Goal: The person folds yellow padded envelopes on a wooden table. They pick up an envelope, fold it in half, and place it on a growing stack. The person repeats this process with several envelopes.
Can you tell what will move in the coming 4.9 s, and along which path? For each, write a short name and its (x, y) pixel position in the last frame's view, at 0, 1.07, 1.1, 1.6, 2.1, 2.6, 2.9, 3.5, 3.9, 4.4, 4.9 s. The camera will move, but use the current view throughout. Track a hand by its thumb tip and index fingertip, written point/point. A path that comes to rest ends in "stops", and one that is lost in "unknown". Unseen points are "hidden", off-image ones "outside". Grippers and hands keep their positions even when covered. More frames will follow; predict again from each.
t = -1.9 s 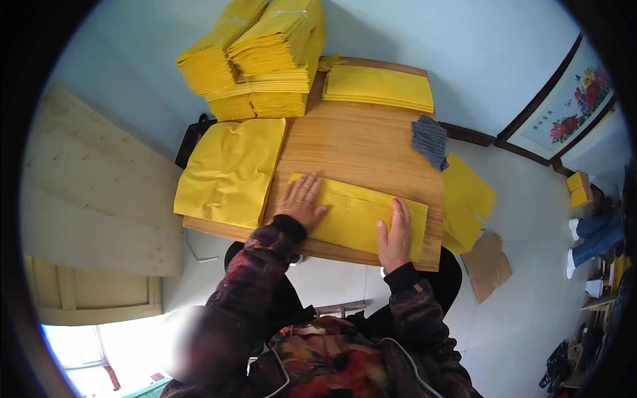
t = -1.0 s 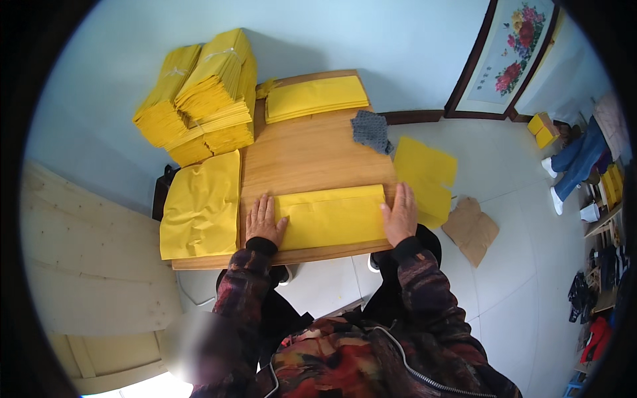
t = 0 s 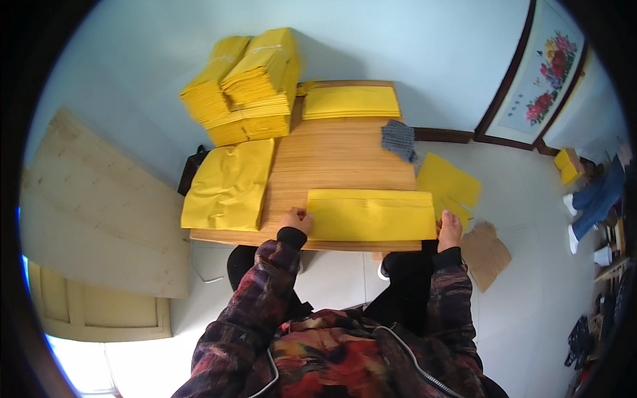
folded yellow paper envelope: (370, 215) (372, 216) (372, 216) (369, 138) (353, 102) (351, 106) (351, 107) (349, 101) (342, 101) (348, 103) (349, 103)
left hand: (310, 215)/(302, 213) (315, 214)/(306, 215) (316, 214)/(306, 216) (309, 139)/(311, 138) (301, 100)/(297, 99) (299, 106)/(296, 99) (299, 112)/(295, 105) (313, 109)/(306, 97) (340, 126)/(339, 108) (308, 120)/(296, 111) (303, 119)/(294, 113)
right hand: (443, 210)/(440, 213) (425, 219)/(426, 218) (425, 219)/(426, 219) (431, 142)/(432, 142) (401, 94)/(400, 97) (395, 96)/(396, 99) (395, 100)/(396, 103) (384, 92)/(386, 86) (376, 97)/(379, 86) (400, 99)/(405, 98) (401, 101)/(403, 97)

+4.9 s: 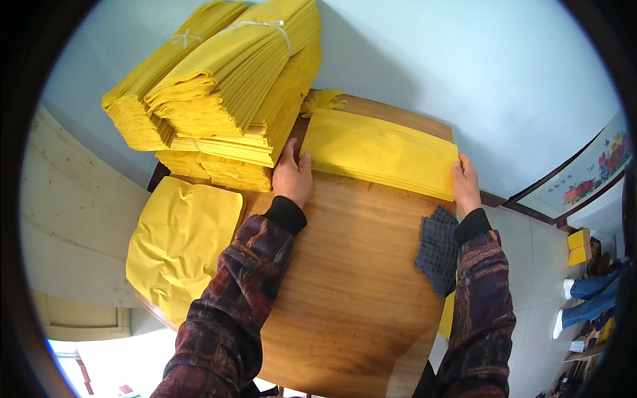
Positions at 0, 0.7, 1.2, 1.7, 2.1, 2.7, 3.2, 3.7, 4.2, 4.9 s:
pile of wrinkled yellow sheets: (182, 242) (182, 242) (182, 242) (182, 242) (182, 242) (182, 242) (182, 242) (184, 243) (199, 260) (197, 266)
left hand: (304, 155)/(292, 140) (305, 151)/(298, 140) (373, 168)/(379, 136) (350, 150)/(335, 125) (338, 146)/(319, 119) (374, 294)/(388, 258) (230, 370)/(234, 361) (197, 343)/(197, 333) (166, 289)/(152, 278) (176, 295)/(180, 299)
right hand: (456, 162)/(458, 154) (455, 162)/(458, 155) (413, 155)/(420, 132) (419, 161)/(430, 144) (422, 159)/(441, 145) (434, 297)/(436, 279) (263, 373)/(256, 357) (220, 324)/(211, 292) (230, 352)/(213, 324) (235, 357)/(216, 329)

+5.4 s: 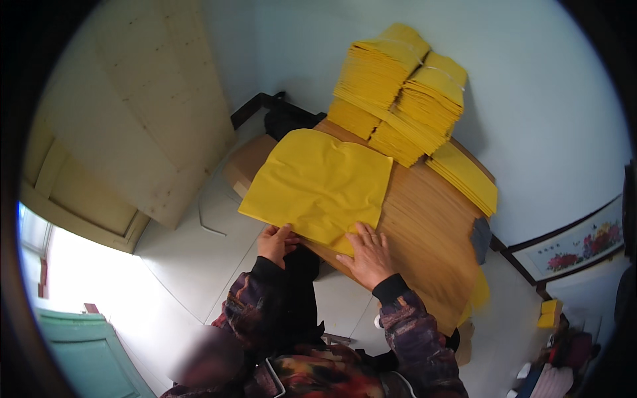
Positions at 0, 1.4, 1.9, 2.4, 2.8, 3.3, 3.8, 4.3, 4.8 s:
left hand: (289, 223)/(288, 226) (326, 318)/(327, 311) (329, 319)/(330, 311) (339, 307)/(341, 302) (326, 262)/(331, 235) (334, 263)/(339, 225) (333, 262)/(338, 226) (336, 259)/(338, 228) (335, 257)/(339, 229)
right hand: (339, 256)/(351, 234) (460, 257)/(463, 256) (473, 242)/(479, 245) (426, 248)/(430, 240) (353, 267)/(363, 240) (361, 274)/(362, 247) (356, 276)/(356, 250) (356, 264)/(358, 252) (358, 255)/(359, 253)

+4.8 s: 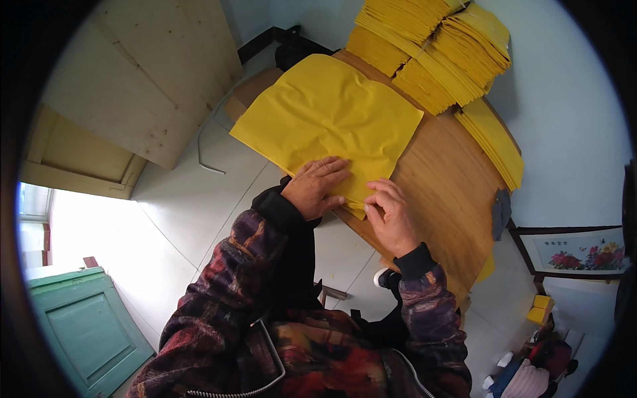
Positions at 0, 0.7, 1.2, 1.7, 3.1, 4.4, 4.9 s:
left hand: (341, 205)/(349, 173) (343, 201)/(349, 173) (342, 185)/(351, 172) (342, 187)/(351, 174) (343, 179)/(348, 169) (342, 178)/(347, 167) (339, 176)/(346, 168)
right hand: (368, 206)/(369, 204) (370, 191)/(374, 188) (364, 219)/(368, 199) (366, 208)/(368, 205) (362, 219)/(366, 203) (377, 176)/(382, 170) (366, 213)/(367, 207)

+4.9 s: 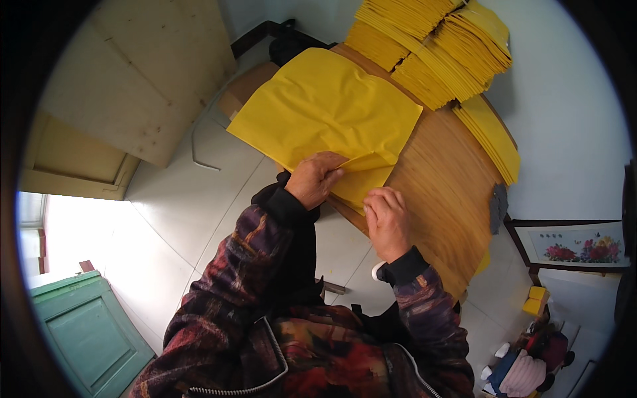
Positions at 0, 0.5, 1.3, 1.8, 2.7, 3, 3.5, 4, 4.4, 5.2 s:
right hand: (367, 209)/(368, 203) (370, 196)/(372, 198) (361, 216)/(366, 200) (366, 204)/(370, 203) (477, 204)/(494, 205) (478, 210)/(490, 211) (375, 219)/(380, 201) (368, 205)/(369, 203) (373, 198)/(376, 196) (376, 176)/(382, 171)

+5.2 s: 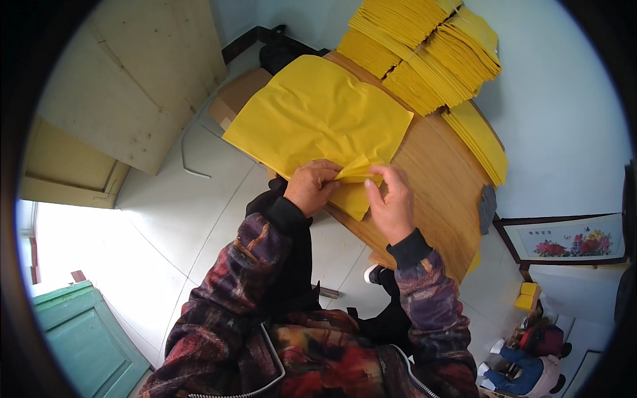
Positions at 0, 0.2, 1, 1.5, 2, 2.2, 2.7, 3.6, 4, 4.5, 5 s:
right hand: (370, 182)/(376, 176) (355, 220)/(362, 200) (364, 202)/(368, 202) (375, 184)/(380, 177) (359, 212)/(361, 207) (363, 206)/(365, 204) (366, 194)/(369, 197) (361, 213)/(361, 210) (361, 206)/(363, 206) (365, 174)/(369, 171) (356, 218)/(359, 204)

